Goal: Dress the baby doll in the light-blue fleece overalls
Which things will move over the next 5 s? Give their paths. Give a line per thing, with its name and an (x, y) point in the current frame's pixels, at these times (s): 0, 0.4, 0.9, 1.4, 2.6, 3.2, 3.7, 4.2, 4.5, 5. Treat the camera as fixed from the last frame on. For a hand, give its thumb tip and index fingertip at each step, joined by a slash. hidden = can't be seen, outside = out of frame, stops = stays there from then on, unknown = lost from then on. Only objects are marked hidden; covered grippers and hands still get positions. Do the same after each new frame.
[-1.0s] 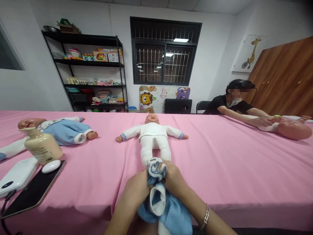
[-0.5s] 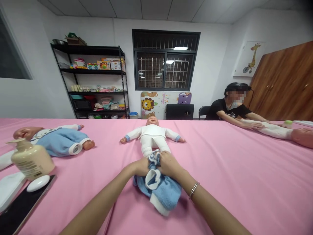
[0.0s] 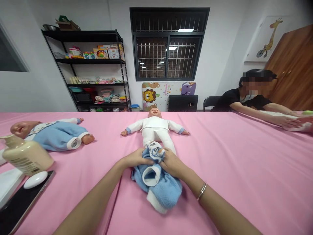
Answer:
light-blue fleece overalls: (157, 178) (156, 178) (160, 172) (161, 173) (162, 159) (161, 157) (164, 159) (164, 155) (165, 165) (164, 172)
baby doll in white top: (156, 133) (156, 133) (156, 133) (156, 133) (159, 140) stops
left hand: (154, 162)/(156, 155) (149, 155)/(148, 157) (151, 147)/(152, 140) (147, 144)/(152, 140) (149, 145)/(155, 146) (146, 145)/(140, 141) (160, 164)/(153, 142) (149, 158)/(149, 145) (162, 162)/(153, 133) (155, 169)/(165, 169)

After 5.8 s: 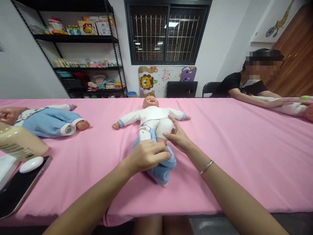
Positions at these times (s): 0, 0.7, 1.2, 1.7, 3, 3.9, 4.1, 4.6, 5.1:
light-blue fleece overalls: (159, 164) (153, 152) (156, 147) (161, 147) (158, 145) (160, 143) (162, 143) (160, 143) (158, 141)
left hand: (161, 151)/(167, 157) (157, 131)/(157, 129) (156, 127)/(158, 124) (166, 137)/(160, 130) (154, 130)/(158, 131) (156, 130)/(160, 126) (163, 132)/(161, 125) (158, 130)/(159, 130) (156, 129)/(155, 123)
right hand: (164, 133)/(168, 116) (166, 128)/(161, 141) (166, 131)/(166, 138) (171, 124)/(168, 128) (167, 134)/(167, 135) (168, 132)/(170, 132) (170, 130)/(171, 130) (168, 130)/(170, 132) (170, 130)/(170, 128)

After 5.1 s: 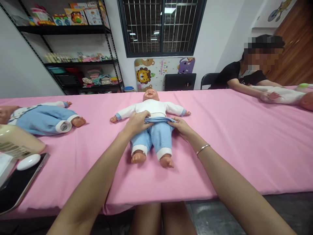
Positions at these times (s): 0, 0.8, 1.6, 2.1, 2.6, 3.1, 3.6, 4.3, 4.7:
light-blue fleece overalls: (154, 134) (152, 134) (149, 134) (151, 132) (150, 132) (152, 136) (155, 141) stops
baby doll in white top: (152, 119) (150, 122) (149, 123) (150, 124) (150, 124) (151, 126) (153, 130) stops
left hand: (152, 122)/(150, 117) (142, 119)/(143, 112) (135, 120)/(136, 120) (138, 119)/(142, 119) (136, 120)/(135, 122) (138, 122)/(142, 120) (135, 118)/(135, 114) (132, 119)/(129, 119) (124, 119)/(127, 121)
right hand: (166, 123)/(166, 121) (157, 125)/(156, 123) (163, 122)/(159, 120) (167, 116)/(163, 117) unknown

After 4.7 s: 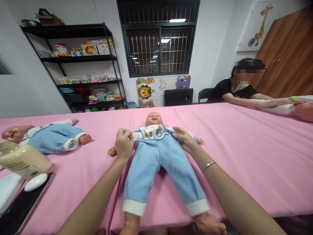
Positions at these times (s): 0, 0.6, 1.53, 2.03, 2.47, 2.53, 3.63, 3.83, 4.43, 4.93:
light-blue fleece overalls: (158, 157) (157, 159) (151, 161) (154, 160) (152, 160) (153, 161) (154, 170) (154, 170) (161, 167) (155, 165)
baby doll in white top: (157, 146) (157, 146) (152, 149) (154, 149) (153, 149) (153, 150) (154, 157) (154, 157) (158, 154) (154, 153)
right hand: (173, 136)/(173, 128) (166, 138)/(167, 134) (163, 141)/(163, 139) (169, 136)/(171, 134) (166, 139)/(169, 138) (167, 140)/(169, 138) (166, 149)/(169, 151) (165, 149)/(170, 151) (175, 135)/(177, 132) (173, 136)/(175, 139)

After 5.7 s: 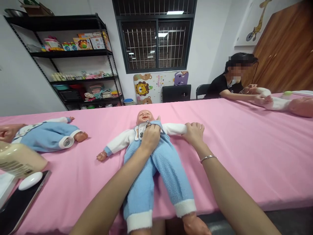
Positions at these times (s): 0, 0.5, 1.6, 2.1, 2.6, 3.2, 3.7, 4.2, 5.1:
light-blue fleece overalls: (156, 162) (156, 162) (157, 161) (154, 163) (154, 162) (154, 161) (153, 159) (154, 161) (156, 153)
baby doll in white top: (151, 149) (150, 149) (151, 149) (149, 149) (149, 150) (151, 149) (151, 147) (152, 148) (154, 143)
left hand: (159, 128)/(160, 118) (157, 129)/(160, 119) (164, 135)/(163, 132) (164, 136)/(163, 136) (157, 131)/(154, 123) (138, 131)/(138, 134) (140, 135)/(137, 139) (139, 136)/(140, 138) (138, 146)/(143, 137)
right hand: (184, 133)/(186, 127) (185, 121)/(190, 114) (167, 130)/(166, 130) (164, 122)/(164, 123) unknown

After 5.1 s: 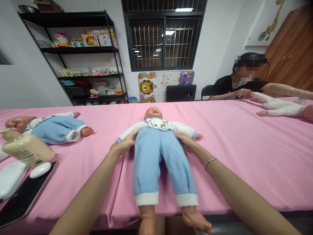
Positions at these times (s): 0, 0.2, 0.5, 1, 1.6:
left hand: (142, 144)/(146, 134) (144, 139)/(147, 131) (140, 139)/(145, 133) (133, 129)/(135, 128) (134, 134)/(130, 129)
right hand: (171, 135)/(170, 139) (170, 135)/(168, 136) (172, 132)/(167, 131) (173, 130)/(178, 138) (179, 133)/(177, 128)

